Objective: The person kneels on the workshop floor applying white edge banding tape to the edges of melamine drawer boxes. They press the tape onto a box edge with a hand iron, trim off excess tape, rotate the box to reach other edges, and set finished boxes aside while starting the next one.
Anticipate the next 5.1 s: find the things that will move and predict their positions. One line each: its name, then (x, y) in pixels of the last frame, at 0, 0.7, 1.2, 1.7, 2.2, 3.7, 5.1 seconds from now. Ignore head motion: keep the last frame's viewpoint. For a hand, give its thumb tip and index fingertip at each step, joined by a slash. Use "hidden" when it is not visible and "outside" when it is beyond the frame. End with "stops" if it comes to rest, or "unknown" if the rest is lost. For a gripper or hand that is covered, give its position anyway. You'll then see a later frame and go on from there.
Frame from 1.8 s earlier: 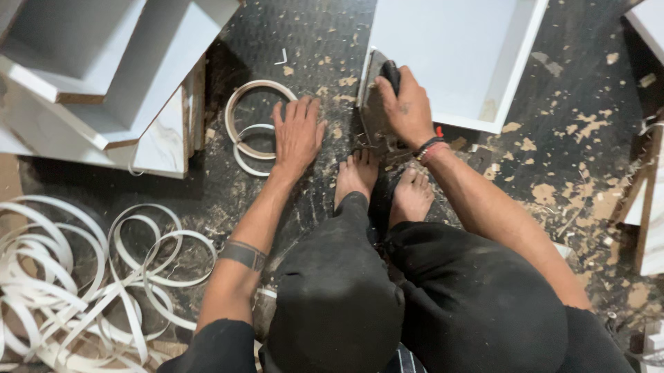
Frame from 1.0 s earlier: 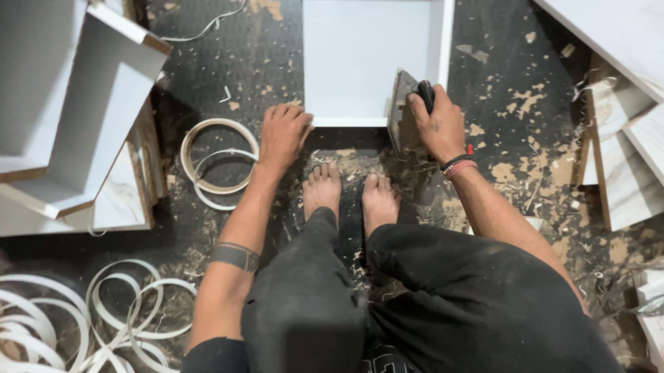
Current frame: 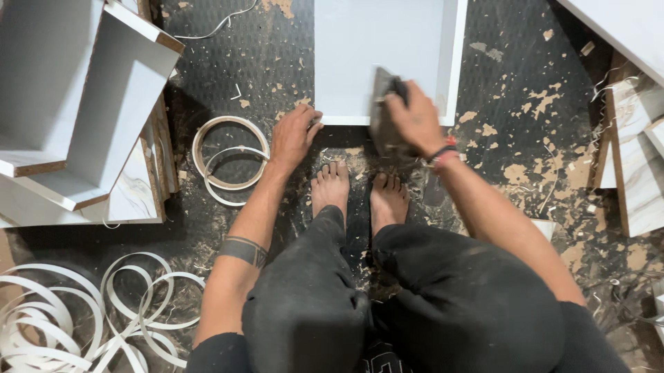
black-handled hand iron: (387, 110) (432, 110) (446, 108) (449, 107) (484, 195) (525, 242) (525, 242)
left hand: (323, 124)/(320, 114) (329, 121)/(330, 112) (329, 118)/(329, 110) (331, 124)/(330, 112) (328, 125)/(327, 114) (380, 103)/(370, 82) (330, 103)/(329, 90)
right hand: (391, 93)/(397, 90) (428, 100)/(437, 86) (447, 96)/(461, 93) (449, 96)/(463, 91) (487, 194)/(493, 182) (392, 108)/(398, 111) (358, 108)/(377, 113)

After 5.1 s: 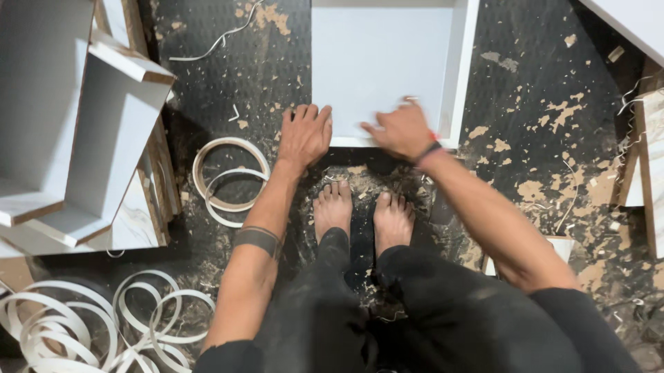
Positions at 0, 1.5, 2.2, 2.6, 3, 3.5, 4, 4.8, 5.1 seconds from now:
white melamine drawer box: (392, 70) (381, 101) (369, 121) (363, 129) (374, 133) (371, 120) (376, 119) (390, 117) (391, 113)
left hand: (331, 120)/(331, 105) (309, 130)/(293, 116) (319, 157)/(323, 153) (302, 152)/(313, 154) (287, 167)/(307, 162) (270, 150)/(297, 150) (371, 143)/(382, 109) (366, 175)/(355, 122) (362, 169)/(348, 114)
right hand: (360, 124)/(381, 128) (410, 149)/(425, 123) (443, 151)/(433, 139) (452, 162)/(435, 141) (494, 141)/(459, 131) (433, 171)/(435, 119) (401, 176)/(401, 114) (388, 175)/(402, 119) (391, 174)/(412, 113)

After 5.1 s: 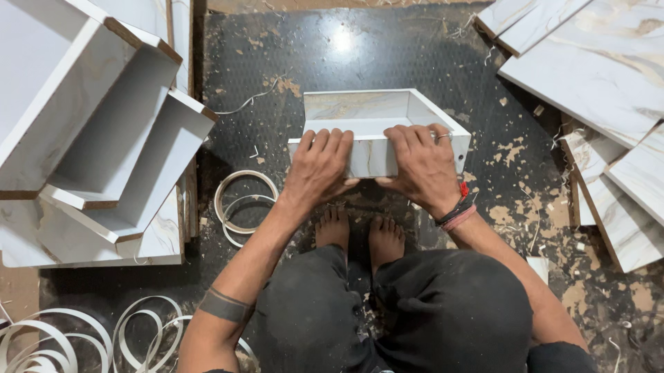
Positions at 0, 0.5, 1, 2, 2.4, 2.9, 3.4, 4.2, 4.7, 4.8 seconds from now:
white melamine drawer box: (376, 135) (372, 127) (371, 129) (369, 132) (366, 130) (365, 112) (355, 132) (357, 131) (371, 121) (361, 127)
left hand: (356, 181)/(345, 134) (343, 202)/(346, 174) (359, 214)/(364, 185) (320, 217)/(334, 194) (335, 214)/(353, 190) (328, 168)/(339, 146) (353, 216)/(357, 184) (345, 212)/(346, 183) (308, 170)/(324, 143) (322, 170)/(332, 143)
right hand: (379, 182)/(390, 132) (391, 199)/(398, 172) (377, 215)/(374, 181) (422, 220)/(427, 185) (406, 222)/(400, 189) (370, 210)/(364, 172) (373, 217)/(363, 181) (386, 214)/(374, 180) (381, 217)/(394, 186) (368, 221)/(370, 190)

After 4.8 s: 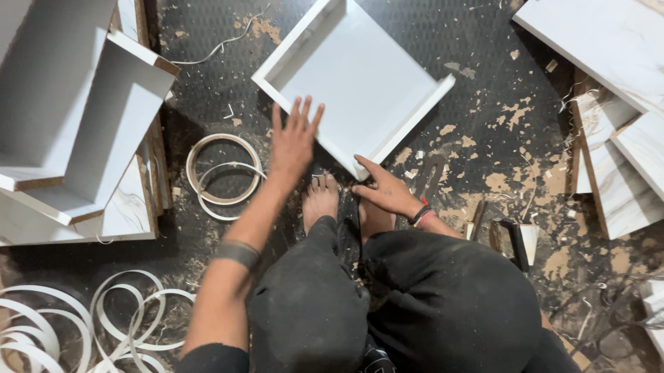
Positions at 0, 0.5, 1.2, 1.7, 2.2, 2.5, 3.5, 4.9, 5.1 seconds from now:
white melamine drawer box: (353, 83) (356, 85) (384, 82) (383, 83) (385, 88) (385, 90) (386, 104) (372, 84) (372, 80)
left hand: (307, 132)/(319, 102) (349, 183)/(356, 159) (317, 177)/(332, 148) (333, 181)/(343, 146) outside (369, 327)/(391, 307) (355, 214)/(360, 180) (332, 159)/(337, 126) (327, 161)/(337, 127)
right hand: (358, 190)/(360, 155) (385, 162)/(380, 148) (437, 173)/(428, 140) (394, 174)/(396, 141) (366, 179)/(365, 150) (398, 176)/(408, 140) (370, 190)/(365, 153) (348, 160)/(363, 125) (379, 152)/(386, 131)

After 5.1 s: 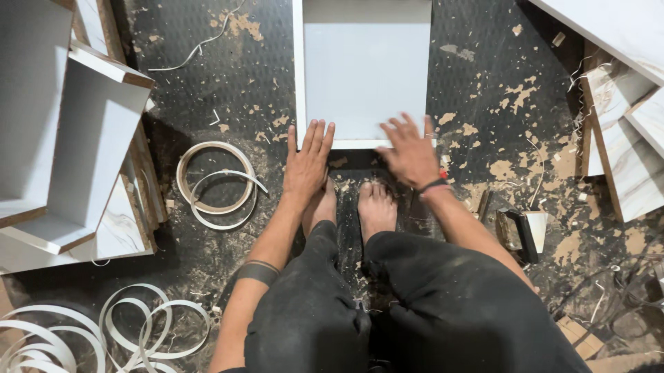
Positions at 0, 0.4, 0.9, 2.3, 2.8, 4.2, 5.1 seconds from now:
white melamine drawer box: (363, 70) (369, 72) (363, 81) (367, 94) (390, 96) (342, 110) (358, 98)
flat dark metal trimming blade: (424, 185) (424, 185) (424, 185) (415, 188) (423, 179) (379, 167) (385, 88)
left hand: (323, 159)/(330, 124) (326, 158)/(330, 123) (334, 160)/(341, 135) (404, 70)/outside (432, 73)/(391, 1) (371, 73)/(324, 15) (385, 97)/(358, 19)
right hand: (376, 147)/(381, 123) (397, 145)/(403, 143) (376, 173)/(377, 160) (410, 212)/(422, 189) (434, 156)/(440, 148) (381, 157)/(383, 154) (375, 90)/(378, 81)

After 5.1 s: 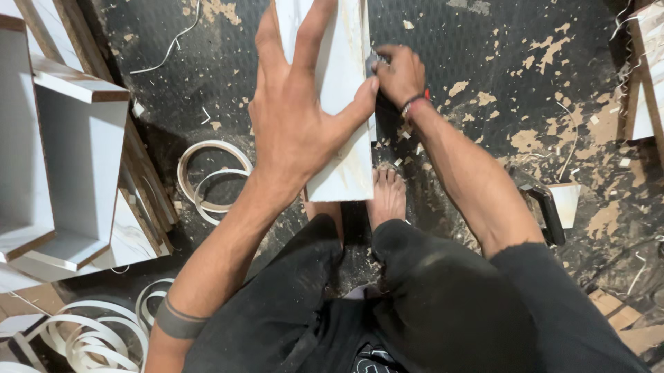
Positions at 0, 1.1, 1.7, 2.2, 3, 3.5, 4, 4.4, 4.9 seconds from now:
white melamine drawer box: (334, 98) (319, 84) (293, 82) (317, 104) (329, 110) (329, 115) (329, 114) (328, 119) (327, 108)
flat dark metal trimming blade: (376, 70) (366, 3) (382, 111) (368, 189) (361, 157) (362, 156) (352, 145) (360, 105) (372, 23)
left hand: (368, 91)/(320, 6) (360, 99)/(314, 12) (290, 110)/(237, 34) (312, 120)/(259, 51) (314, 83)/(306, 32) (315, 85)/(305, 30) (314, 85)/(306, 28) (317, 91)/(312, 34) (320, 93)/(313, 32)
right hand: (375, 61)/(378, 50) outside (362, 82)/(367, 74) (348, 163)/(345, 171) (361, 150)/(362, 135) (359, 148)/(363, 136) (352, 139)/(354, 126) (363, 89)/(367, 77) (376, 6)/outside

